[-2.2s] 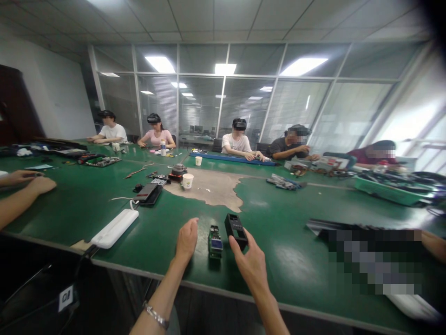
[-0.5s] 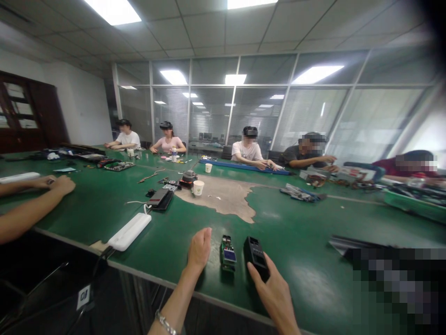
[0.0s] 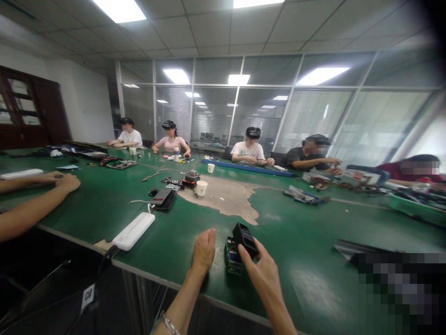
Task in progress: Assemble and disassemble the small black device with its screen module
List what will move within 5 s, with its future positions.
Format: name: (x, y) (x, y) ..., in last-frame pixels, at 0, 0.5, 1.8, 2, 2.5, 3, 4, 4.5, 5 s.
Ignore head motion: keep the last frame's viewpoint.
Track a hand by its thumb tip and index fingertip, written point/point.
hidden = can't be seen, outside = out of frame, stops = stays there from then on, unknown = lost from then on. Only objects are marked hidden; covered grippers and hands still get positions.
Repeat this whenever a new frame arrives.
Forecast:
black plastic device casing: (245, 241) (238, 245) (236, 250) (234, 248) (235, 254) (236, 256) (237, 256) (250, 240) (268, 260)
right hand: (243, 246)/(250, 237) (235, 250)/(244, 239) (232, 257)/(243, 243) (232, 255)/(243, 240) (231, 261)/(244, 245) (229, 264)/(246, 248) (233, 264)/(241, 250) (250, 250)/(255, 237) (267, 268)/(272, 254)

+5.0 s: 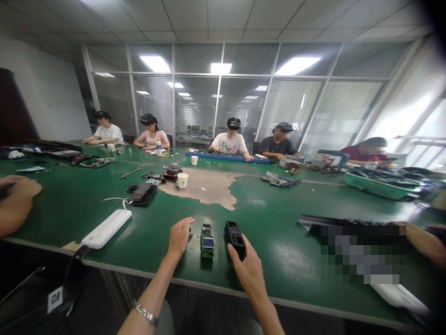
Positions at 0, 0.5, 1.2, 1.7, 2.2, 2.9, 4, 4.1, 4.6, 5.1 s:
black plastic device casing: (235, 238) (235, 241) (232, 239) (209, 230) (206, 235) (206, 237) (230, 232) (231, 236) (233, 241) (234, 241)
right hand: (233, 245)/(240, 233) (229, 250)/(243, 236) (229, 246)/(237, 235) (206, 236)/(214, 225) (203, 242)/(214, 230) (200, 246)/(212, 233) (227, 237)/(233, 227) (228, 241)/(234, 231) (229, 247)/(242, 236) (229, 248)/(243, 237)

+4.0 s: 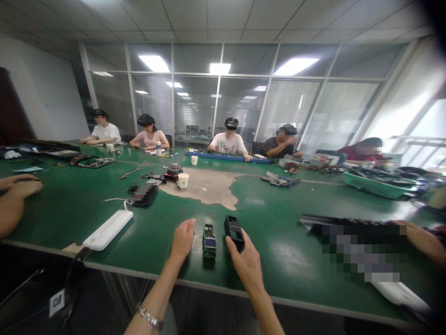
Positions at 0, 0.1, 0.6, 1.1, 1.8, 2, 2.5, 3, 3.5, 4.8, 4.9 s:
black plastic device casing: (234, 233) (235, 237) (237, 242) (237, 242) (218, 228) (212, 231) (210, 238) (211, 240) (210, 239) (235, 242) (236, 242)
right hand: (231, 238)/(237, 227) (232, 242)/(237, 231) (233, 248)/(245, 237) (233, 249)/(247, 238) (214, 235)/(223, 223) (208, 236)/(216, 224) (206, 245)/(216, 232) (205, 250)/(220, 234) (207, 248)/(214, 233) (231, 250)/(246, 237) (231, 249)/(248, 236)

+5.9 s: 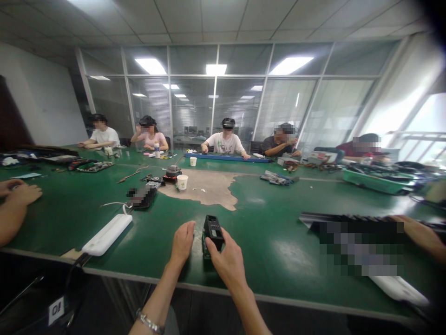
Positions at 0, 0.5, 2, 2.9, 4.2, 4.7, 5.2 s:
black plastic device casing: (213, 232) (208, 238) (228, 225) (233, 243) (209, 240) (210, 242) (228, 234)
left hand: (192, 223)/(198, 223) (192, 223)/(197, 223) (199, 231)/(201, 227) (202, 232)/(205, 227) (193, 224)/(195, 219) (190, 226)/(195, 219) (197, 231)/(199, 226)
right hand: (212, 239)/(216, 228) (206, 246)/(212, 234) (227, 238)/(233, 224) (229, 252)/(246, 236) (207, 249)/(218, 235) (206, 252)/(218, 238) (227, 241)/(234, 231)

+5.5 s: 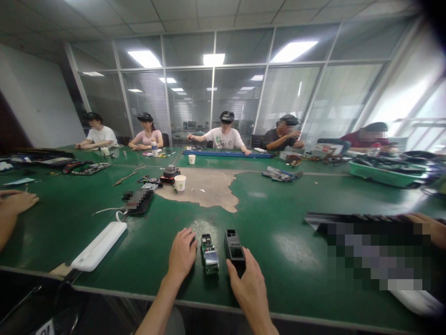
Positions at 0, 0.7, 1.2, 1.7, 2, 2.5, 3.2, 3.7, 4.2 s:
black plastic device casing: (234, 250) (236, 250) (228, 233) (231, 233) (228, 233) (221, 225) (212, 237) (213, 234) (230, 236)
green circuit board with screen: (210, 254) (210, 254) (215, 242) (217, 238) (215, 237) stops
left hand: (195, 241)/(197, 233) (207, 286)/(198, 227) (214, 262)/(204, 220) (217, 264)/(207, 214) (218, 261)/(205, 214) (194, 237)/(192, 212) (197, 237)/(199, 218) (197, 242)/(201, 219) (198, 245)/(200, 218)
right hand: (232, 260)/(242, 247) (234, 261)/(249, 243) (228, 242)/(240, 229) (229, 242)/(240, 230) (226, 242)/(238, 229) (220, 235)/(230, 222) (210, 245)/(221, 230) (209, 241)/(215, 229) (228, 240)/(233, 229)

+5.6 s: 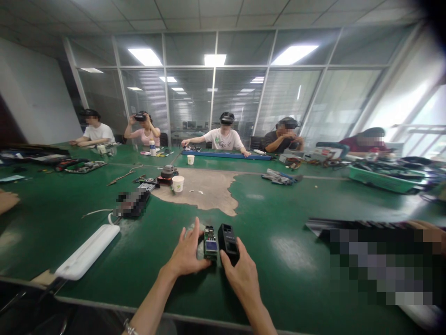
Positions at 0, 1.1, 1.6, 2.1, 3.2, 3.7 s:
black plastic device casing: (228, 243) (207, 240) (208, 239) (231, 235) (230, 238) (207, 230)
green circuit board with screen: (210, 244) (207, 241) (207, 242) (208, 242) (205, 239) (202, 248)
left hand: (208, 264)/(198, 219) (197, 249)/(192, 219) (196, 251)/(189, 218) (209, 261)/(194, 219) (205, 255)/(193, 218) (193, 247)/(188, 217)
right hand: (225, 251)/(237, 238) (205, 248)/(215, 231) (206, 247)/(216, 232) (230, 240)/(236, 229) (228, 244)/(235, 232) (206, 238)/(214, 224)

